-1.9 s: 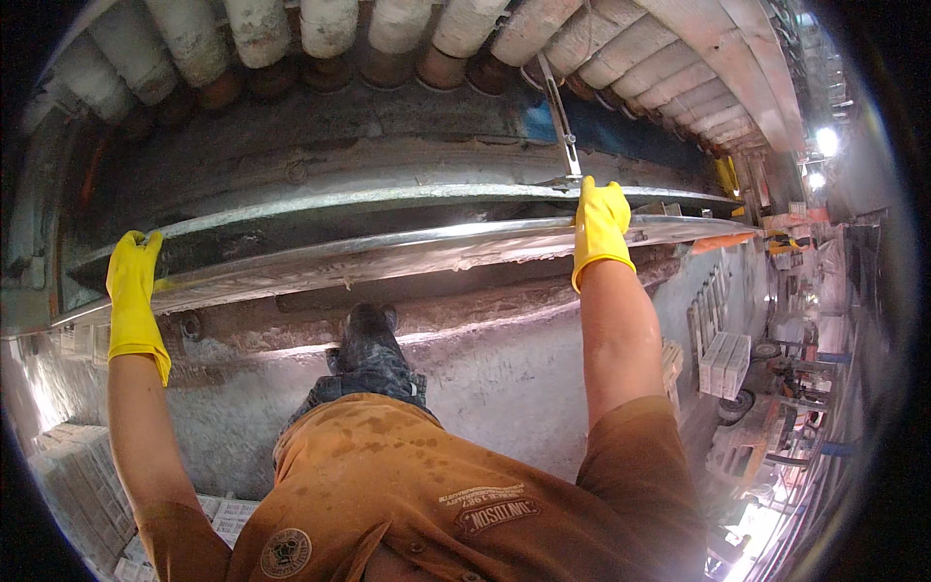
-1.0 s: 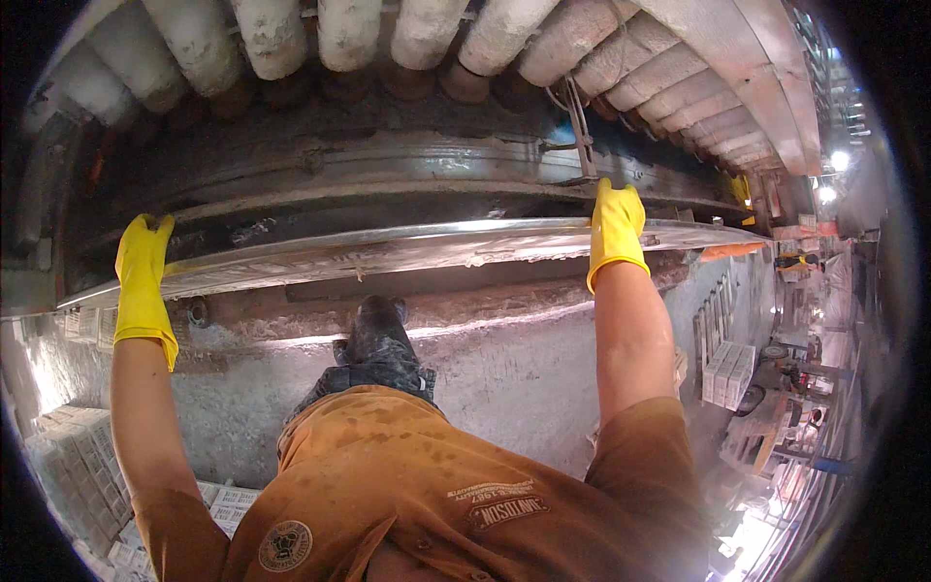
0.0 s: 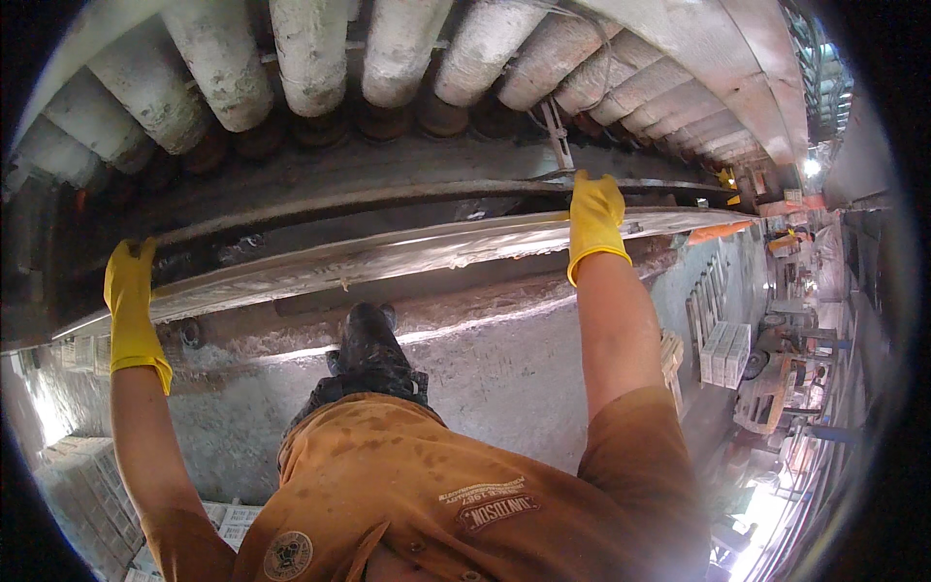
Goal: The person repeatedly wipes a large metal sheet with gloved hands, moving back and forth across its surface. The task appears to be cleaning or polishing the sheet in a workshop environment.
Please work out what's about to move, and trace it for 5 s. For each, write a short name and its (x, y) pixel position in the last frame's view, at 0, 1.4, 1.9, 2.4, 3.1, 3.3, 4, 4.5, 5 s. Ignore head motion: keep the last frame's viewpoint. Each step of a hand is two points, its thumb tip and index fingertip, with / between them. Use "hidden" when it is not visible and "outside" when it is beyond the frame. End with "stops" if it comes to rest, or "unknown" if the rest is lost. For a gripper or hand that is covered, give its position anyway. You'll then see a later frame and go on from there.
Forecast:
left hand: (148, 239)/(132, 246) (147, 243)/(132, 248) (149, 241)/(134, 247) (154, 243)/(138, 248) (159, 237)/(138, 240) (159, 236)/(139, 239) (153, 236)/(133, 239) (146, 234)/(131, 237) (290, 175)/(259, 177)
right hand: (582, 168)/(602, 177) (581, 165)/(597, 181) (584, 168)/(593, 183) (580, 166)/(597, 178) (592, 166)/(602, 180) (589, 167)/(601, 180) (584, 159)/(603, 172) (578, 159)/(593, 173) (545, 183)/(566, 172)

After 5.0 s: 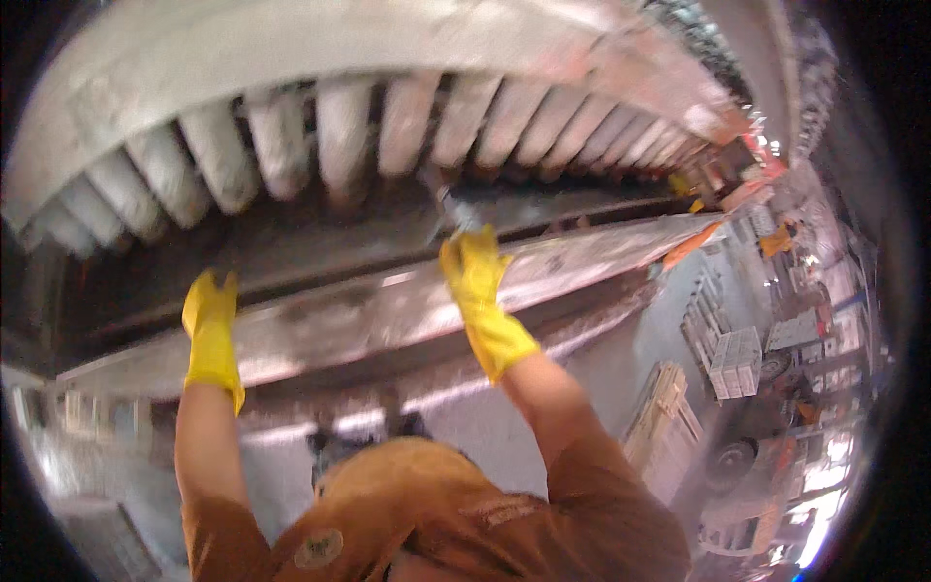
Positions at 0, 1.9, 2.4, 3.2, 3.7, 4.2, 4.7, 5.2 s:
left hand: (230, 275)/(212, 278) (222, 289)/(205, 293) stops
right hand: (444, 251)/(462, 236) (767, 91)/(720, 61) (707, 97)/(682, 74) (714, 96)/(638, 72) (526, 227)/(528, 225) (522, 224)/(534, 215) (524, 223)/(544, 213) (524, 225)/(544, 210)

